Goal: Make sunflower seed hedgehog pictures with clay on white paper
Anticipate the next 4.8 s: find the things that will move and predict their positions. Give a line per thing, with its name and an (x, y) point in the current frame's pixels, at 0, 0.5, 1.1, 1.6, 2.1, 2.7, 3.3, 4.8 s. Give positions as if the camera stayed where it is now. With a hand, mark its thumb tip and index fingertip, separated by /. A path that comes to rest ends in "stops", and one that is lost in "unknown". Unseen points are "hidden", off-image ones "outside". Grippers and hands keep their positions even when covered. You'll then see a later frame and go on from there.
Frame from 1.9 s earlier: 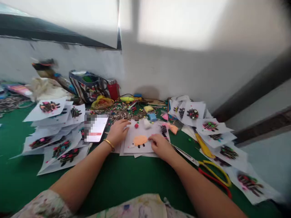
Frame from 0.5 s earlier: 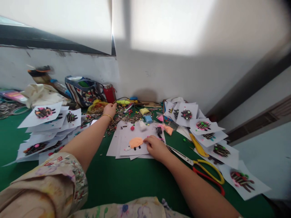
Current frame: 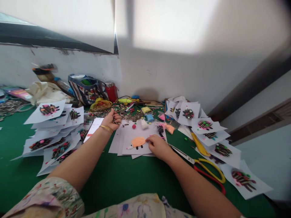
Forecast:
handful of sunflower seeds: (114, 118) (114, 130) (113, 131) (115, 129) (114, 132) (120, 132) (123, 131) (124, 131)
single sunflower seed: hidden hidden hidden hidden hidden (141, 137) (131, 144) (129, 146)
left hand: (114, 107)/(115, 113) (115, 120)/(114, 125) (115, 124)/(114, 123) (113, 124)/(114, 121) (116, 124)/(117, 122) (118, 127)/(120, 124) (121, 126)/(124, 124) (121, 125)/(125, 123)
right hand: (150, 143)/(145, 141) (150, 140)/(148, 137) (115, 133)/(117, 134) (121, 127)/(119, 128) (115, 134)/(112, 133) (142, 137)/(144, 135) (134, 145)/(131, 144) (132, 146)/(130, 146)

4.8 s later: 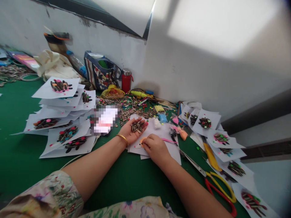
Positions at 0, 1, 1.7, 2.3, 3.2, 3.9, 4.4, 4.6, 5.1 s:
single sunflower seed: hidden (147, 135) (142, 140) (141, 141) hidden hidden (142, 141) stops
single sunflower seed: hidden hidden hidden hidden hidden hidden (138, 122) (140, 122) (147, 132)
right hand: (144, 143)/(142, 143) (149, 135)/(145, 133) (145, 140)/(141, 141) (145, 141)/(142, 143) (143, 132)/(141, 132) (142, 124)/(139, 122) (143, 122)/(139, 122) (143, 121)/(140, 120) (148, 132)/(147, 133)

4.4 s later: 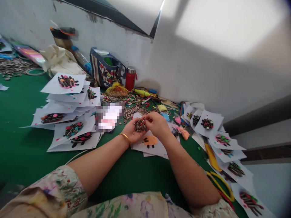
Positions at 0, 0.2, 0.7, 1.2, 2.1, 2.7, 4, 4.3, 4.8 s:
single sunflower seed: (142, 120) (144, 120) (150, 130) (146, 137) stops
right hand: (147, 120)/(143, 120) (147, 120)/(144, 119) (152, 130)/(150, 131) (149, 136)/(144, 136) (149, 136)/(144, 136) (149, 136)/(144, 137) (144, 121)/(143, 122) (145, 119)/(142, 119) (148, 121)/(146, 122)

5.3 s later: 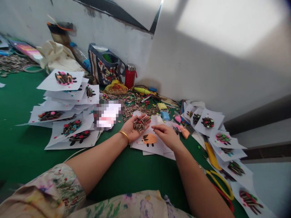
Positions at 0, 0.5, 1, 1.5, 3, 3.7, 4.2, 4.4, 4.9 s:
single sunflower seed: (152, 127) (153, 130) (151, 134) (149, 134) (147, 136) hidden hidden hidden hidden
left hand: (138, 117)/(144, 114) (138, 117)/(144, 115) (138, 117)/(144, 115) (138, 116)/(144, 115) (138, 116)/(145, 114) (139, 116)/(146, 115) (140, 117)/(148, 117) (141, 118)/(149, 117) (144, 119)/(149, 119)
right hand: (155, 130)/(151, 127) (154, 131)/(154, 131) (153, 134)/(151, 135) (153, 134)/(149, 134) (150, 134)/(145, 136) (141, 133)/(141, 131) (151, 124)/(148, 125) (154, 123)/(151, 122) (156, 121)/(155, 123)

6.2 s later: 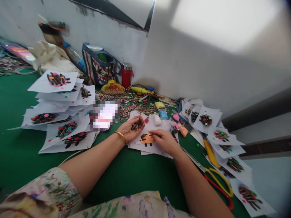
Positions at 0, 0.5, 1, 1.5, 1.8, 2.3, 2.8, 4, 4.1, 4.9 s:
handful of sunflower seeds: (137, 125) (137, 125) (137, 125) (138, 126) (138, 126) (143, 132) (137, 125) (137, 125) (137, 124) (138, 127)
single sunflower seed: hidden hidden hidden hidden hidden (150, 125) (150, 135) (145, 142) (145, 142) hidden
left hand: (139, 119)/(139, 116) (139, 120)/(140, 116) (139, 120)/(140, 117) (139, 120)/(140, 117) (140, 120)/(141, 117) (147, 127)/(150, 122) (140, 119)/(142, 115) (139, 118)/(141, 115) (139, 118)/(141, 115) (136, 115)/(145, 118)
right hand: (154, 136)/(149, 132) (150, 137)/(145, 137) (148, 137)/(144, 136) (148, 137)/(144, 137) (149, 133)/(147, 133) (152, 125)/(151, 126) (153, 136)/(151, 136) (147, 142)/(144, 143) (148, 142)/(144, 143) (146, 120)/(142, 121)

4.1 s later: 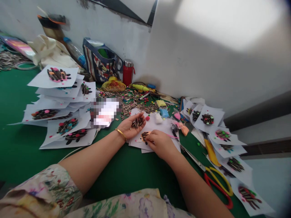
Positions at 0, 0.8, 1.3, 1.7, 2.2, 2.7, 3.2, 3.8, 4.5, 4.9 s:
single sunflower seed: hidden hidden hidden hidden hidden hidden hidden (140, 121) (155, 131) (153, 134)
right hand: (148, 140)/(145, 141) (147, 118)/(143, 118) (145, 122)/(141, 122) (146, 120)/(143, 121) (141, 124)/(139, 123) (142, 120)/(137, 119) (142, 121)/(137, 119) (142, 122)/(142, 122) (156, 131)/(156, 128) (155, 135)/(151, 129)

